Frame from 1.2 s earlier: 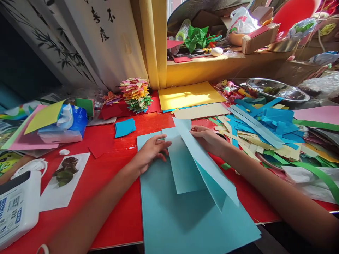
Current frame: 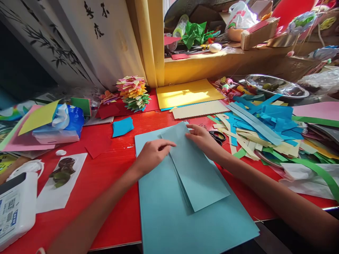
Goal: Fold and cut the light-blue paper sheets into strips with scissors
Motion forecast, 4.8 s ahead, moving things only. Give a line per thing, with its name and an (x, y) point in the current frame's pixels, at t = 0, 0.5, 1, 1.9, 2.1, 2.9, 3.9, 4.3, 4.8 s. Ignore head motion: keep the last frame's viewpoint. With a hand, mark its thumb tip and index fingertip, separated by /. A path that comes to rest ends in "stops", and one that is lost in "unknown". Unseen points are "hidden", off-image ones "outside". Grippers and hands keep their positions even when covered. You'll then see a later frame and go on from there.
stack of light-blue paper strips: (194, 167) (169, 128) (168, 125) (174, 120) (179, 113) (178, 112) (124, 122) (128, 124) (128, 124)
left hand: (171, 146)/(175, 144) (142, 124)/(144, 122) (143, 130)/(142, 124) (138, 131)/(144, 123) (127, 133)/(130, 124) (128, 131)/(129, 126) (104, 121)/(88, 110) (133, 132)/(132, 122) (136, 130)/(137, 122)
right hand: (185, 133)/(181, 126) (192, 126)/(190, 122) (197, 119)/(194, 112) (199, 119)/(199, 115) (202, 120)/(202, 115) (200, 121)/(201, 117) (190, 127)/(189, 123) (187, 132)/(183, 126) (188, 132)/(184, 126)

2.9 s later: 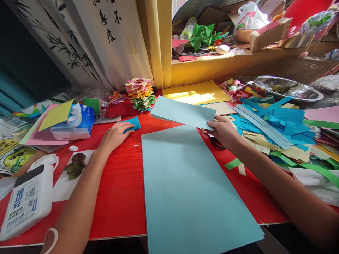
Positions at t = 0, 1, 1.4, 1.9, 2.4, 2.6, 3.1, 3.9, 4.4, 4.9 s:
stack of light-blue paper strips: (183, 113) (131, 121) (135, 123) stops
left hand: (134, 130)/(136, 126) (113, 120)/(99, 109) (139, 131)/(138, 121) (143, 129)/(144, 121) outside/(202, 205) outside/(203, 217) outside/(199, 225) outside/(208, 222) outside/(246, 217) outside/(265, 228)
right hand: (206, 122)/(206, 118) (196, 127)/(194, 124) (192, 133)/(188, 127) (193, 133)/(189, 127) (198, 127)/(194, 123) (205, 117)/(200, 114) (214, 209)/(194, 185) (303, 237)/(269, 209) outside/(263, 232) outside/(270, 232)

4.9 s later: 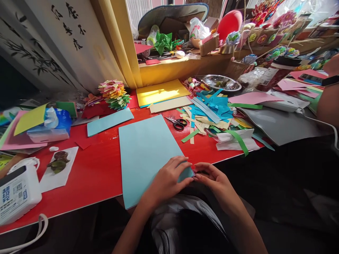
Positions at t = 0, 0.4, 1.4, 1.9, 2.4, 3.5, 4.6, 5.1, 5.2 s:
left hand: (192, 179)/(194, 166) (192, 181)/(192, 167) (188, 177)/(189, 173) (186, 177)/(191, 172) (188, 176)/(189, 173) (187, 177)/(189, 172) (181, 170)/(187, 172) (185, 181)/(186, 166) (177, 186)/(178, 170)
right hand: (199, 174)/(196, 167) (196, 174)/(192, 166) (195, 173)/(192, 169) (195, 173)/(194, 172) (195, 173)/(192, 169) (196, 173)/(191, 168) (186, 174)/(183, 163) (191, 174)/(188, 167) (191, 174)/(188, 166)

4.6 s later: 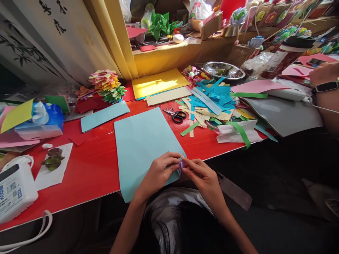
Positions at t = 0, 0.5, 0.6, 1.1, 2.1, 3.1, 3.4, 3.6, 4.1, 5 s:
large light-blue paper sheet: (146, 148) (147, 149) (147, 149) (143, 147) (143, 148) (141, 147) (142, 147) (144, 150) (138, 150) (146, 140)
left hand: (179, 165)/(185, 166) (183, 175)/(184, 160) (175, 180)/(176, 164) (149, 188)/(152, 176) (164, 179)/(160, 166) (163, 179)/(161, 167) (146, 182)/(154, 171) (121, 193)/(134, 184) (122, 163)/(134, 157) (147, 128)/(148, 130)
right hand: (185, 169)/(181, 158) (189, 168)/(187, 161) (190, 168)/(187, 160) (187, 164)/(182, 156) (183, 167)/(180, 149) (182, 165)/(173, 161) (187, 161)/(179, 159) (191, 163)/(185, 162) (176, 180)/(166, 166) (179, 172)/(173, 156)

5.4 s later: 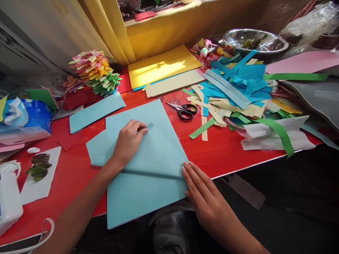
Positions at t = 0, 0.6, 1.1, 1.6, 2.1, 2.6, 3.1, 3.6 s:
large light-blue paper sheet: (143, 145) (147, 143) (147, 142) stops
left hand: (146, 129)/(148, 130) (146, 129)/(147, 127) (147, 128)/(147, 127) (154, 136)/(161, 129) (181, 169)/(182, 146) (184, 177)/(186, 147) (177, 165)/(184, 143) (166, 148)/(172, 131)
right hand: (189, 192)/(181, 173) (189, 192)/(182, 173) (189, 193)/(182, 173) (182, 196)/(181, 175) (185, 193)/(182, 175) (185, 193)/(184, 175) (185, 192)/(183, 174) (186, 190)/(182, 173)

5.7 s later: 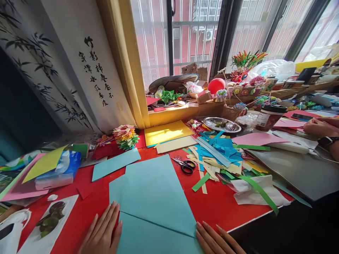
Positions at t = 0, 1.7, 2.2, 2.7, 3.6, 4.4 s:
large light-blue paper sheet: (154, 194) (155, 197) (155, 196) (154, 199) (154, 208) (163, 217)
black-handled scissors: (184, 165) (184, 165) (184, 165) (184, 165) (184, 168) (203, 180)
left hand: (120, 229)/(122, 208) (118, 228)/(120, 205) (118, 227)/(119, 204) (125, 242)/(132, 228) outside outside

